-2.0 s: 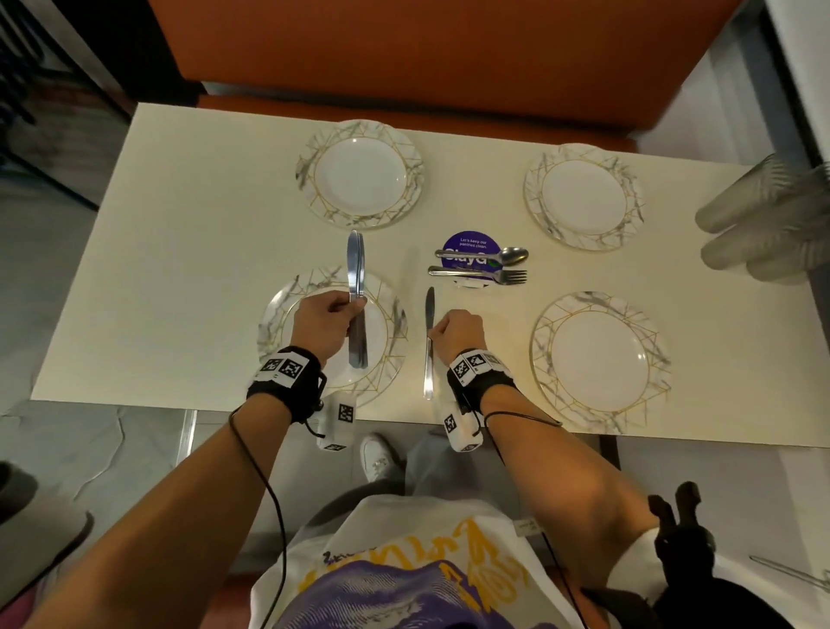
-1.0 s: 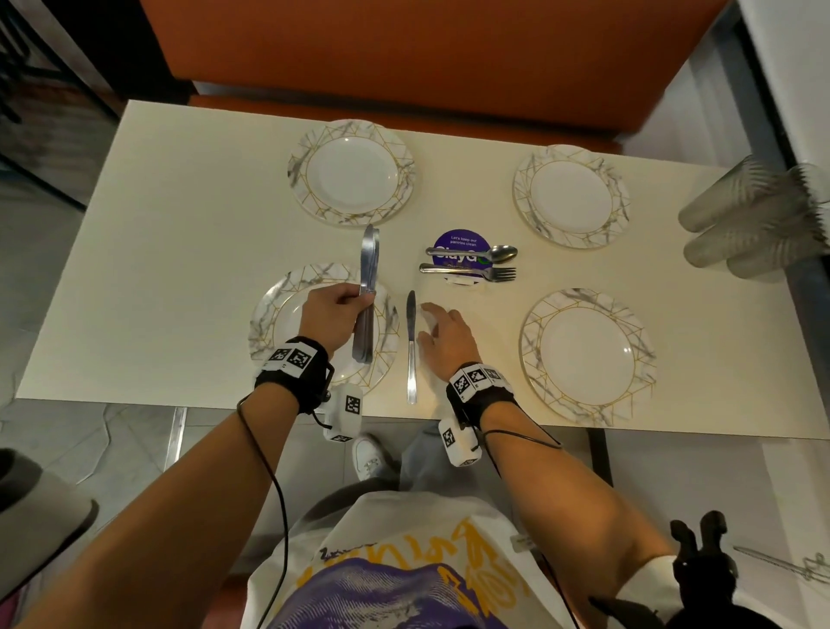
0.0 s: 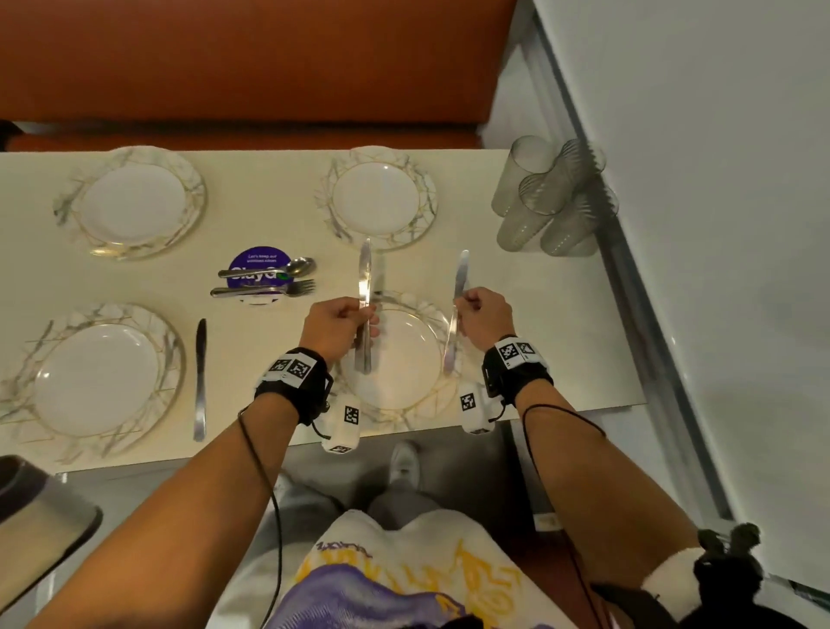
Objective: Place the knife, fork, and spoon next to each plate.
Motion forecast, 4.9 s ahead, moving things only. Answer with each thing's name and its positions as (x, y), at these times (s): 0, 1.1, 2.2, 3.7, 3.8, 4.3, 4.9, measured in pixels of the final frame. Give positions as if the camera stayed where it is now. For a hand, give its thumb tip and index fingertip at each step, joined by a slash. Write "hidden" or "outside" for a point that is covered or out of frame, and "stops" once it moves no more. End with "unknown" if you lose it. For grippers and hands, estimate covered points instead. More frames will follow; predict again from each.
silver table knife: (455, 313) (473, 360) hidden (468, 348) stops
silver table knife: (364, 306) (371, 319) (291, 296) (327, 203) (335, 202) (345, 196) (343, 196)
left hand: (367, 312)/(374, 311) (372, 325)/(379, 322) (285, 314)/(293, 305) (290, 199)/(292, 189) (293, 201)/(295, 193) (295, 198)/(298, 196) (297, 195)/(297, 197)
right hand: (457, 300)/(455, 305) (477, 349)/(468, 320) (300, 241)/(304, 249) (336, 233)/(337, 230) (348, 231)/(347, 229) (360, 226)/(358, 223) (359, 227)/(357, 224)

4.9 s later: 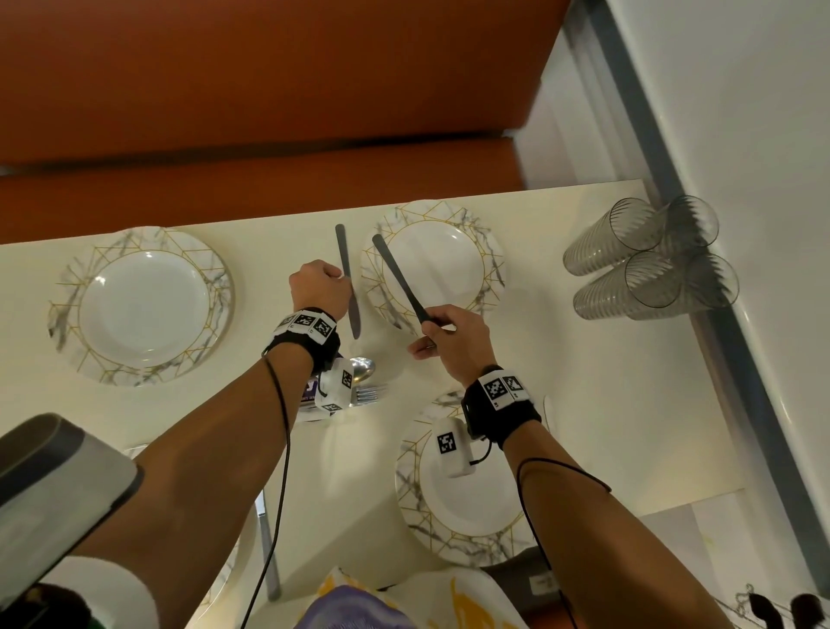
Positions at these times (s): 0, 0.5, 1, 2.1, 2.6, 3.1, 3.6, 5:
silver table knife: (403, 285) (298, 281) (64, 336) (51, 319) (39, 321) stops
silver spoon: (359, 370) (359, 370) (359, 370) (359, 370) (359, 370) (359, 370) (359, 370) (232, 428)
left hand: (341, 277)/(339, 276) (281, 287)/(282, 274) (47, 352)/(49, 325) (28, 325)/(31, 311) (13, 318)/(13, 309) (106, 318)/(111, 308) (313, 372)/(312, 361) (233, 442)/(238, 434)
right hand: (429, 326)/(424, 321) (310, 335)/(313, 327) (74, 407)/(81, 388) (160, 379)/(134, 376) (175, 381)/(156, 377) (253, 369)/(240, 361) (360, 360)/(367, 340) (264, 394)/(269, 386)

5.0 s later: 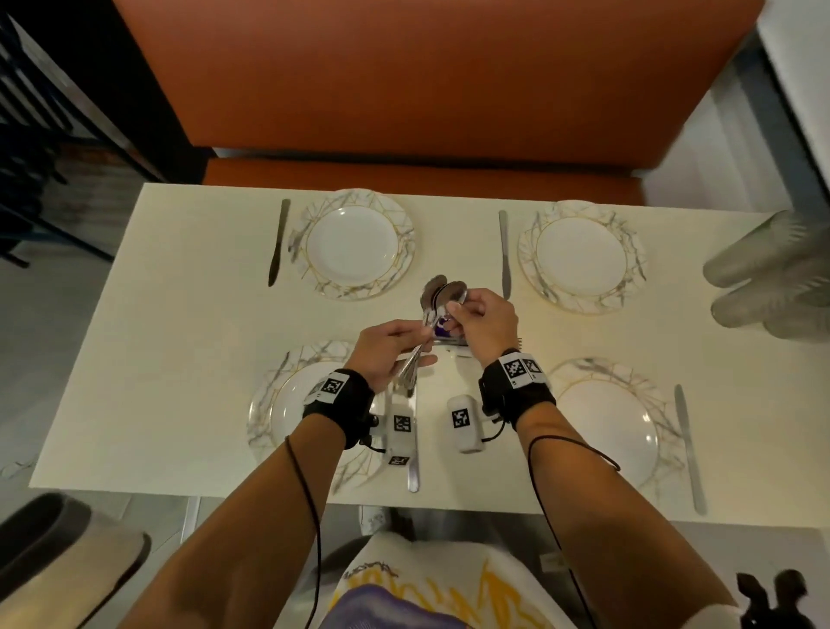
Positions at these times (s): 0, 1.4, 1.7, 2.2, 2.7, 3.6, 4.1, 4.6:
silver spoon: (440, 316) (436, 436) stops
silver spoon: hidden hidden hidden hidden (580, 362) (696, 438) (701, 442) (705, 443)
silver spoon: (421, 331) (366, 378) (373, 376) (418, 382) (579, 371) (650, 393) (659, 392) (632, 381)
left hand: (430, 334)/(428, 334) (366, 386)/(372, 384) (369, 385)/(380, 383) (417, 390)/(421, 386) (580, 380)/(577, 377) (653, 403)/(647, 399) (661, 400)/(658, 396) (627, 391)/(635, 387)
right hand: (453, 308)/(456, 304) (444, 406)/(443, 395) (443, 404)/(447, 391) (454, 367)/(451, 369) (595, 361)/(594, 363) (702, 431)/(715, 437) (722, 432)/(723, 440) (656, 350)/(650, 346)

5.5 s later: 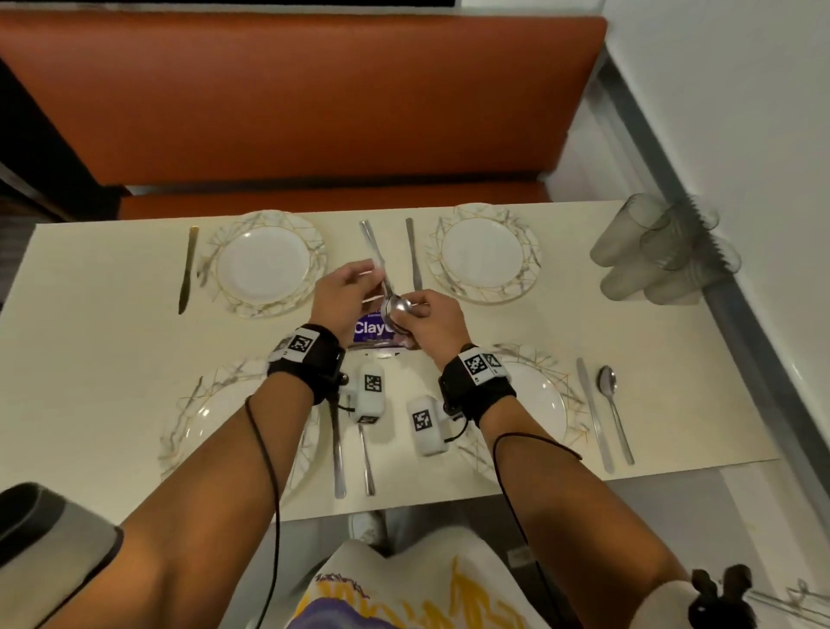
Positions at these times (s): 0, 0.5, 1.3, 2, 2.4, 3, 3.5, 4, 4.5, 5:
silver spoon: (386, 276) (439, 251) (445, 250) (447, 253) (423, 243) (251, 240) (150, 271) (169, 270) stops
left hand: (379, 276)/(378, 268) (398, 253)/(400, 248) (388, 255)/(394, 259) (394, 253)/(391, 259) (379, 234)/(378, 246) (242, 246)/(250, 238) (133, 273)/(143, 269) (158, 265)/(158, 272) (158, 265)/(159, 269) (186, 237)/(189, 242)
right hand: (395, 313)/(403, 306) (447, 281)/(451, 277) (455, 275)/(458, 272) (457, 278)/(459, 275) (435, 268)/(437, 264) (247, 268)/(259, 269) (203, 305)/(193, 303) (230, 291)/(224, 289) (240, 296)/(232, 293) (287, 287)/(279, 283)

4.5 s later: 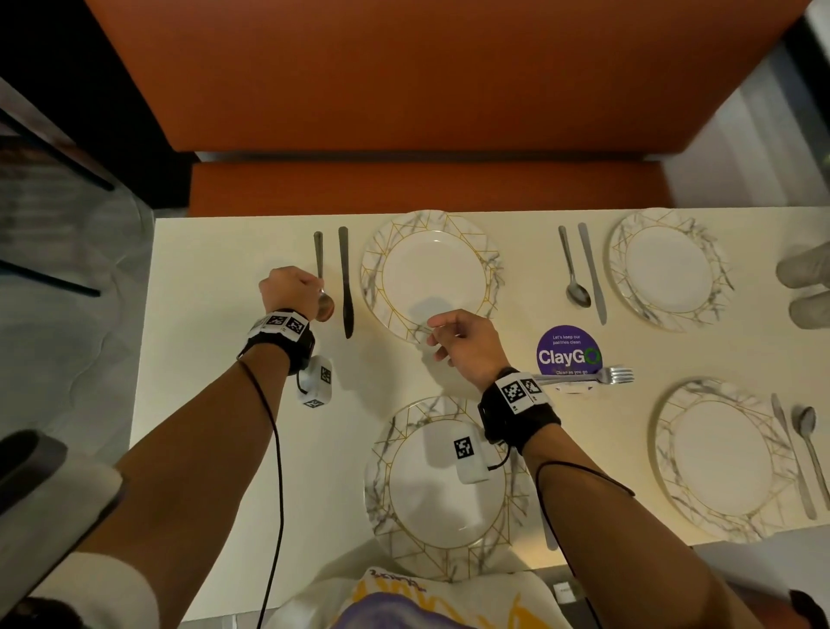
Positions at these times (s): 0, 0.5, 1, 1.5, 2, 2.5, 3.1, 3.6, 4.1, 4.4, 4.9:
silver fork: hidden hidden hidden hidden hidden (426, 436) (342, 508) (344, 516) (352, 504) stops
silver fork: (584, 377) (584, 377) (580, 373) (588, 363) (552, 345) (450, 425) (436, 462) (430, 458) (462, 442) (526, 425) (663, 410)
left hand: (319, 280)/(317, 283) (375, 256)/(371, 260) (576, 361)/(570, 356) (587, 377)/(586, 373) (579, 362)/(565, 353) (426, 445)/(430, 441) (347, 511)/(342, 511) (350, 513)/(339, 514) (468, 464)/(472, 466) (543, 454)/(541, 449) (693, 430)/(683, 423)
right hand: (444, 331)/(432, 326) (502, 325)/(490, 318) (611, 370)/(621, 351) (624, 357)/(618, 356) (582, 315)/(570, 309) (461, 401)/(459, 404) (441, 440)/(437, 445) (436, 436)/(429, 438) (474, 415)/(467, 412) (545, 401)/(539, 402) (691, 388)/(686, 390)

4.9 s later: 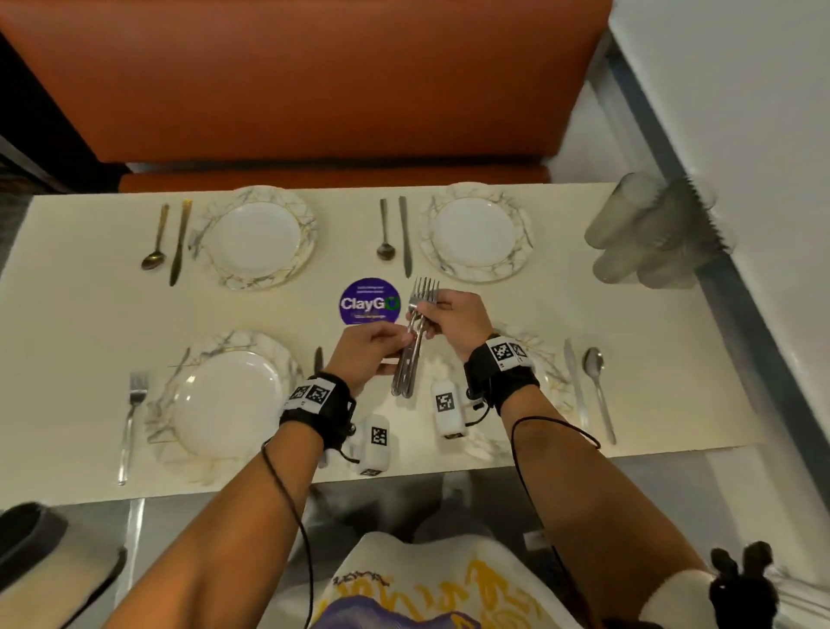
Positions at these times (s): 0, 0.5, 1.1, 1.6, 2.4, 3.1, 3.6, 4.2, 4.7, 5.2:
silver fork: (406, 340) (418, 377) (418, 399) (419, 409) stops
silver fork: (418, 335) (468, 359) (478, 364) (473, 361) (456, 284) (508, 253) (507, 248) (501, 248) (473, 250) (374, 246)
left hand: (409, 337)/(411, 335) (422, 380)/(420, 375) (422, 400)/(424, 401) (414, 372)/(415, 383) (448, 273)/(445, 269) (512, 235)/(510, 232) (510, 231)/(504, 231) (503, 231)/(499, 231) (474, 230)/(472, 234) (366, 278)/(369, 270)
right hand: (415, 303)/(414, 307) (467, 330)/(461, 331) (477, 336)/(471, 338) (472, 333)/(464, 333) (465, 307)/(468, 300) (558, 239)/(553, 239) (550, 239)/(547, 241) (553, 231)/(551, 233) (480, 217)/(474, 228) (379, 225)/(380, 229)

